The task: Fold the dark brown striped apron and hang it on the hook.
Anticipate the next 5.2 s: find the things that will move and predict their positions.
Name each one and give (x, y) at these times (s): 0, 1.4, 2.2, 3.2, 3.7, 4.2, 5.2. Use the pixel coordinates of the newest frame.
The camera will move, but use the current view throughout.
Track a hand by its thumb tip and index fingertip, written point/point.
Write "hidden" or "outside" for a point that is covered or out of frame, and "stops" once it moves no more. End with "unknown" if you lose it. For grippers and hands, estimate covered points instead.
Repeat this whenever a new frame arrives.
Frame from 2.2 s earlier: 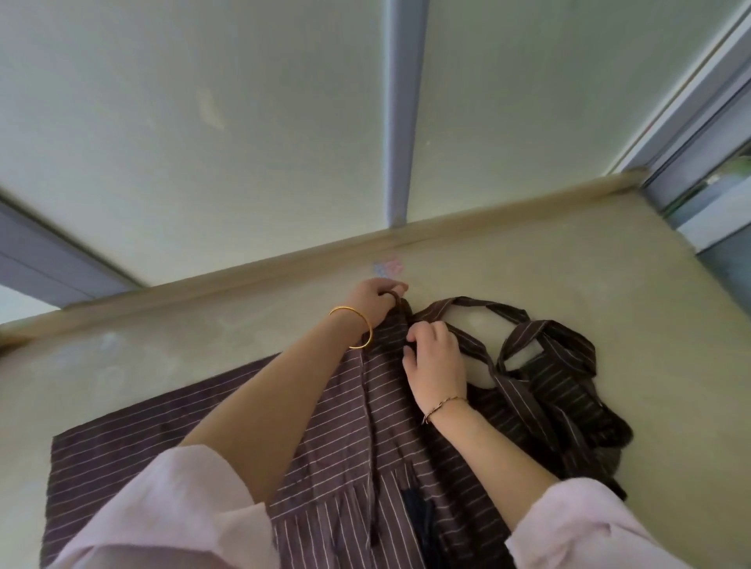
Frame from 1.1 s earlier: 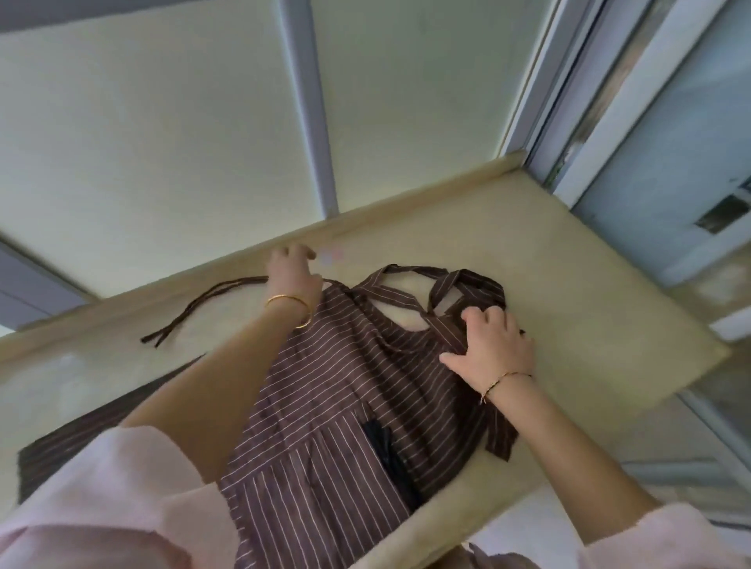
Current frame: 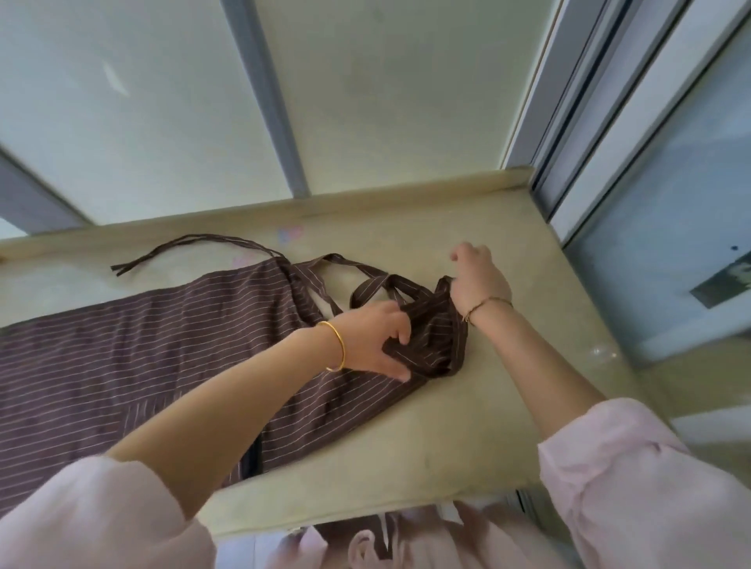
dark brown striped apron: (182, 370) (194, 374) (202, 373) (207, 345) (273, 358) (249, 355) (224, 367)
left hand: (412, 369)/(408, 335) (384, 406)/(382, 342) (325, 323)/(334, 315) (359, 277)/(375, 258) (347, 180)/(349, 171) (275, 133)/(299, 108) (236, 186)/(261, 172)
right hand: (464, 274)/(456, 255) (456, 331)/(458, 338) (419, 309)/(411, 307) (435, 275)/(436, 272) (393, 326)/(392, 310) (397, 322)/(400, 309) (437, 221)/(438, 225)

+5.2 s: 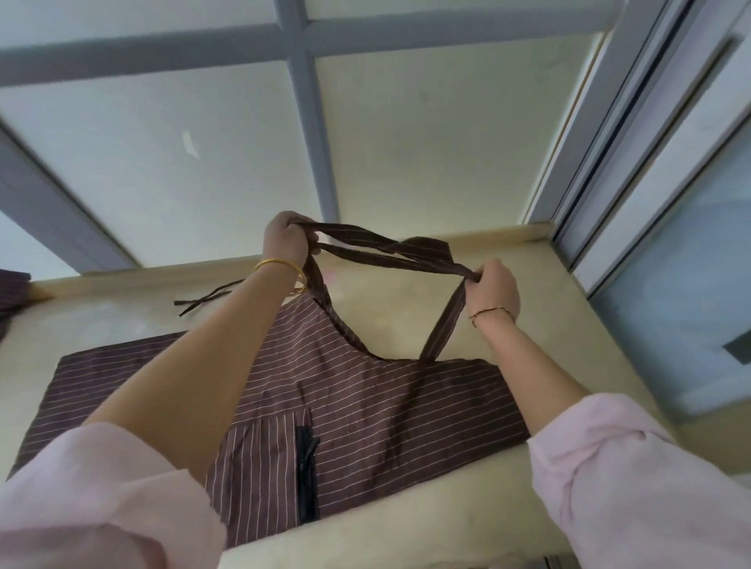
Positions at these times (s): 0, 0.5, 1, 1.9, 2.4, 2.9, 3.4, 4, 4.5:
dark brown striped apron: (270, 411) (264, 417) (276, 427) (248, 415) (240, 425) (246, 425) (252, 421) (260, 427) (260, 429)
left hand: (293, 238)/(316, 227) (309, 382)/(331, 385) (395, 280)/(393, 282) (411, 367)/(386, 387) (315, 386)/(308, 383) (325, 369)/(292, 350) (337, 359)/(326, 323) (422, 388)/(432, 380) (438, 397)/(447, 396)
right hand: (473, 273)/(474, 276) (449, 280)/(445, 268) (443, 316)/(441, 301) (422, 395)/(419, 398) (461, 381)/(459, 377) (416, 367)/(426, 357) (476, 343)/(467, 337) (494, 397)/(475, 379) (511, 382)/(496, 358)

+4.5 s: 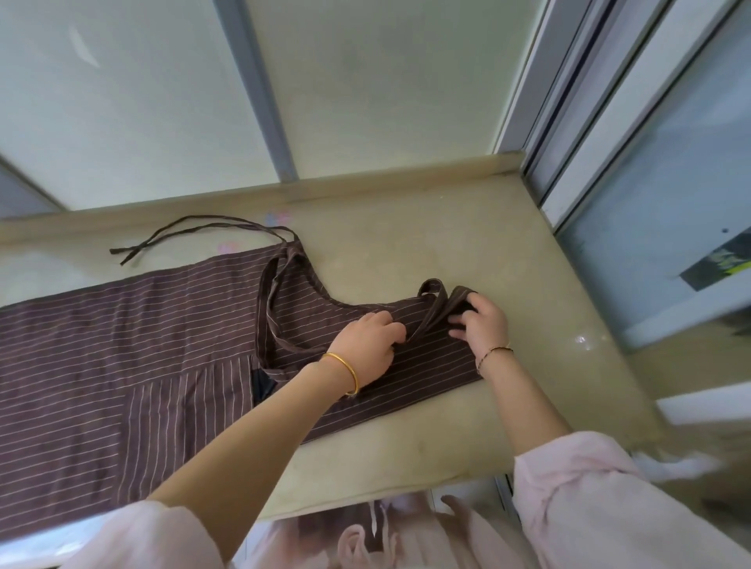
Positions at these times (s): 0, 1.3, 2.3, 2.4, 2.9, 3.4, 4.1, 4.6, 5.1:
dark brown striped apron: (205, 375) (213, 364) (219, 356) (224, 354) (226, 351) (229, 347) (225, 352) (223, 357) (201, 373)
left hand: (392, 336)/(403, 335) (372, 378)/(365, 374) (387, 352)/(380, 343) (407, 347)/(391, 333) (412, 293)/(437, 288) (417, 268)/(420, 271) (405, 345)/(411, 332) (365, 370)/(369, 344) (341, 392)/(339, 353)
right hand: (469, 319)/(455, 296) (482, 302)/(468, 296) (477, 290)/(486, 277) (493, 296)/(497, 284) (476, 301)/(480, 296) (471, 306)/(467, 296) (472, 302)/(478, 296) (475, 310)/(477, 297) (399, 333)/(415, 319)

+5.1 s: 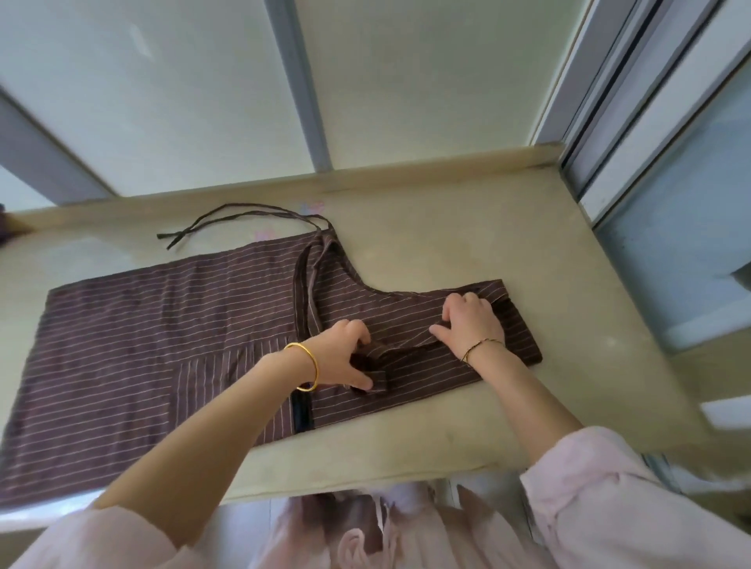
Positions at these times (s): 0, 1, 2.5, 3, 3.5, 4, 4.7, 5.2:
dark brown striped apron: (241, 352) (252, 341) (256, 340) (269, 339) (238, 337) (242, 352) (259, 341) (270, 340)
left hand: (372, 377)/(370, 339) (190, 276)/(188, 256) (75, 329)/(77, 329) (73, 367)/(95, 348) (306, 370)/(322, 333) (307, 386)/(334, 343) (41, 349)/(19, 344) (89, 296)/(97, 296)
right hand: (430, 322)/(446, 310) (299, 241)/(295, 223) (324, 360)/(322, 346) (323, 368)/(333, 341) (355, 392)/(358, 369) (319, 559)/(363, 540) (220, 345)/(223, 299) (233, 353)/(236, 308)

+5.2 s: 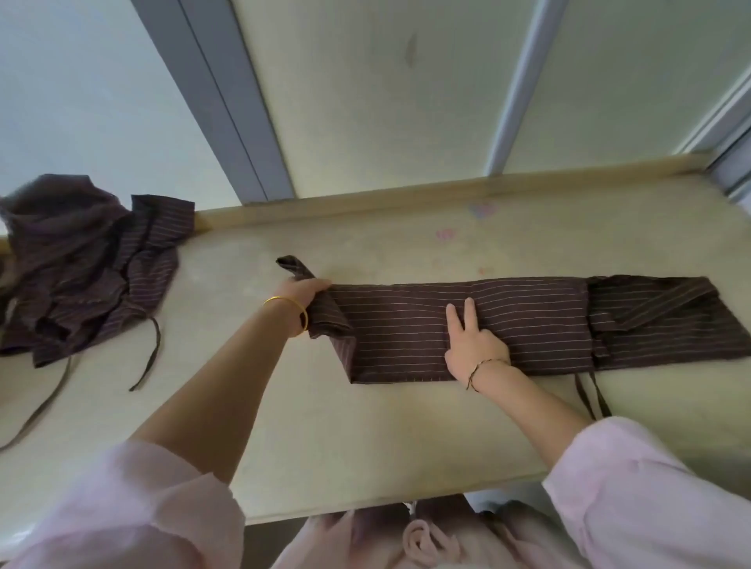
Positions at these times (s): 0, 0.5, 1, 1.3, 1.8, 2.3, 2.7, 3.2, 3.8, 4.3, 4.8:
dark brown striped apron: (516, 326) (582, 311) (596, 323) (527, 319) (504, 314) (501, 316) (511, 321) (526, 325) (558, 307) (536, 299) (529, 314)
left hand: (332, 285)/(323, 287) (658, 230)/(637, 227) (546, 282)/(518, 275) (480, 283)/(458, 281) (455, 270)/(444, 269) (446, 283)/(421, 291) (435, 294)/(413, 303) (469, 308)/(487, 310) (518, 274)/(501, 267) (515, 269)/(497, 278) (497, 289)/(481, 289)
right hand: (453, 343)/(448, 300) (593, 297)/(627, 262) (701, 329)/(696, 337) (617, 310)/(618, 316) (615, 293)/(625, 314) (617, 300)/(622, 303) (529, 304)/(511, 297) (544, 360)/(516, 351) (611, 319)/(576, 327) (560, 315)/(568, 306) (563, 334)/(580, 348)

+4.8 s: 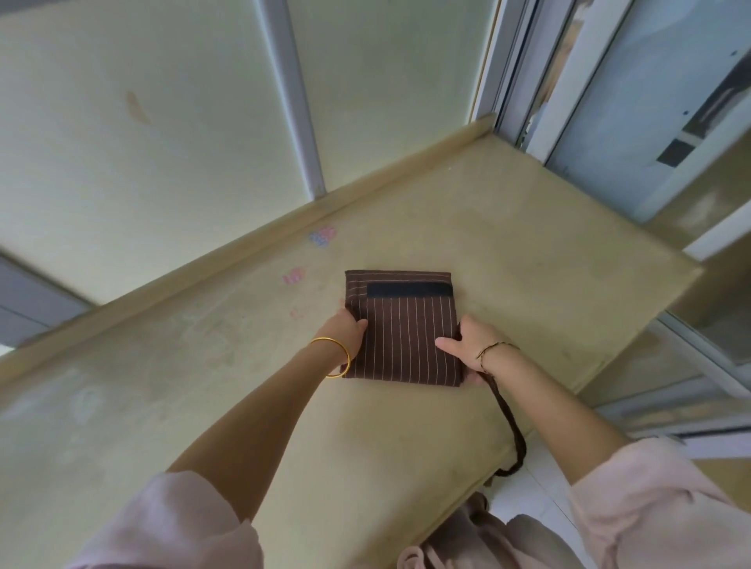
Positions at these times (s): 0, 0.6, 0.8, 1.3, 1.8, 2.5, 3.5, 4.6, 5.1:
dark brown striped apron: (401, 328) (399, 335) (396, 338) (397, 288) (384, 304) (393, 336) (391, 331) (343, 326) (360, 329)
left hand: (362, 317)/(350, 320) (395, 280)/(390, 254) (398, 291)/(388, 266) (378, 263)/(374, 250) (387, 333)/(379, 319) (351, 337)/(352, 338) (385, 307)/(367, 300) (315, 310)/(327, 297) (336, 294)/(355, 304)
right hand: (436, 336)/(456, 339) (418, 285)/(427, 271) (416, 303)/(426, 278) (400, 244)/(407, 236) (422, 327)/(416, 309) (409, 298)/(409, 294) (440, 274)/(437, 271) (395, 283)/(398, 280) (376, 276)/(369, 278)

